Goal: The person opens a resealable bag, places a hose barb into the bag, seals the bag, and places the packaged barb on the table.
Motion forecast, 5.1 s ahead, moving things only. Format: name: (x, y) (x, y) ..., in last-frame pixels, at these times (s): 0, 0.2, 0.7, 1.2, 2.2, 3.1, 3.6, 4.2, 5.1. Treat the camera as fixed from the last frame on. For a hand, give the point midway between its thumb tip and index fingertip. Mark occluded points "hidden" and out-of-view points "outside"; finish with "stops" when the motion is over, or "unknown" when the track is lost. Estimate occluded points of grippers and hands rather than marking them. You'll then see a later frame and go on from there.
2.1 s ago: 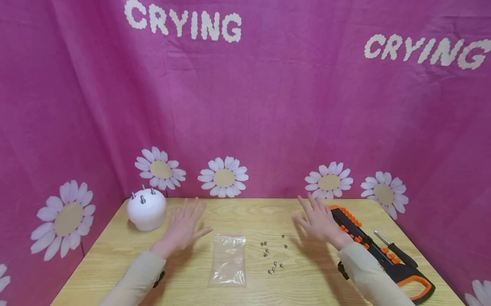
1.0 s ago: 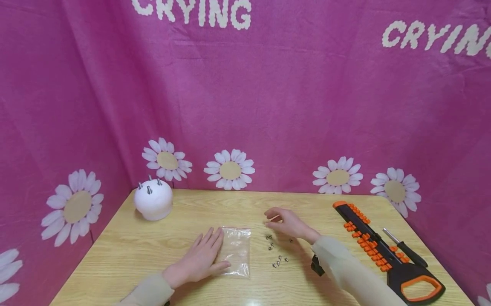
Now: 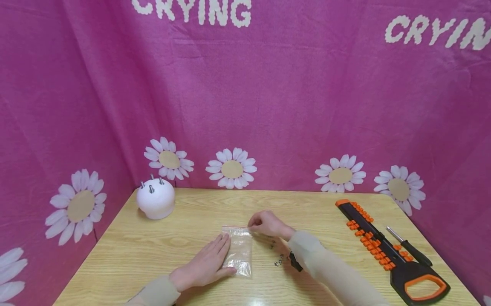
left hand: (237, 249) (237, 250) (240, 248) (241, 245) (243, 248) (246, 245) (243, 240) stops
right hand: (252, 225) (253, 226) (256, 229) (252, 233) (249, 242) stops

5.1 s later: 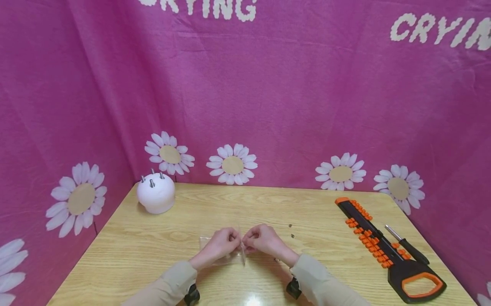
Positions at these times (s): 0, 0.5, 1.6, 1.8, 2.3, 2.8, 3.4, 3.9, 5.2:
clear resealable plastic bag: (230, 253) (229, 250) (239, 243) (239, 244) stops
left hand: (244, 238) (244, 239) (240, 235) (237, 232) (238, 232) (245, 228) (245, 238) (246, 240) (243, 244)
right hand: (246, 238) (246, 238) (256, 233) (257, 232) (259, 234) (256, 234) (253, 236) (252, 238) (288, 213)

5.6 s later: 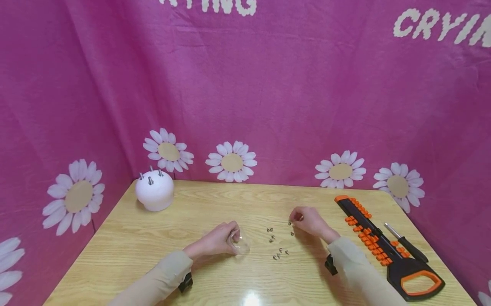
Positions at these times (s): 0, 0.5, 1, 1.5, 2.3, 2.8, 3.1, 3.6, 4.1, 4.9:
small metal hose barb: (290, 224) (289, 223) (286, 226) (286, 227) (273, 223) (245, 233) (240, 235) hidden hidden hidden
right hand: (293, 218) (291, 220) (291, 221) (288, 223) (276, 222) (251, 228) (246, 229) (281, 220) (293, 231) (294, 232)

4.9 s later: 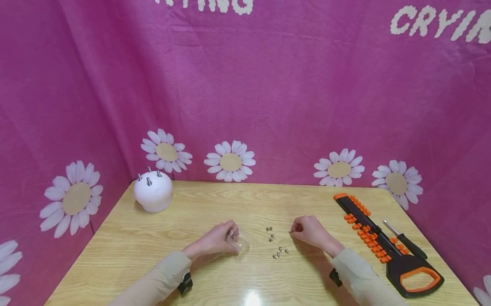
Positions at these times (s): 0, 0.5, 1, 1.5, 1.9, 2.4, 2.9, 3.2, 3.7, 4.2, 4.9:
small metal hose barb: (291, 233) (287, 232) (247, 233) hidden hidden hidden hidden hidden hidden hidden hidden
small metal hose barb: (271, 229) (271, 229) (271, 229) (271, 229) (271, 229) (271, 228) (271, 229) (266, 225) (244, 234) hidden hidden
right hand: (293, 230) (287, 229) (251, 228) (272, 221) (275, 225) (274, 225) (276, 225) (269, 222) (250, 231) (266, 222) (272, 227)

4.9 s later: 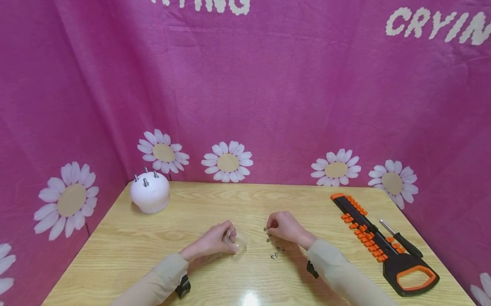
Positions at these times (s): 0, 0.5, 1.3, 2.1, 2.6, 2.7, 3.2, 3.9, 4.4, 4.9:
small metal hose barb: (265, 229) (264, 231) (259, 227) (246, 234) hidden hidden hidden hidden hidden hidden
small metal hose barb: (270, 236) (270, 236) (270, 236) (270, 236) (270, 236) (270, 236) (270, 235) (270, 236) (267, 232) (246, 232)
right hand: (269, 227) (267, 227) (263, 225) (249, 229) (272, 226) (274, 229) (272, 232) (273, 231) (269, 229) (250, 228)

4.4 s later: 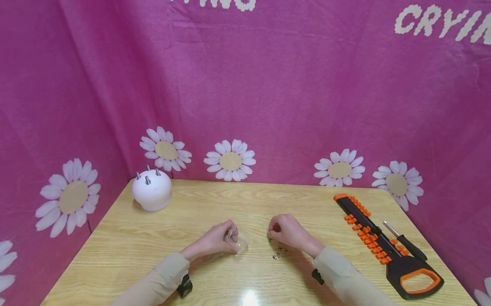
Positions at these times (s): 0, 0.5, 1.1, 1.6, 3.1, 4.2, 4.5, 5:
small metal hose barb: (269, 232) (248, 232) hidden hidden hidden hidden hidden hidden
small metal hose barb: (279, 249) (279, 249) (279, 249) (279, 249) (279, 249) (274, 238) (257, 232) (241, 236)
right hand: (271, 229) (253, 228) (262, 230) (272, 236) (280, 235) (275, 233) (260, 230) (246, 232)

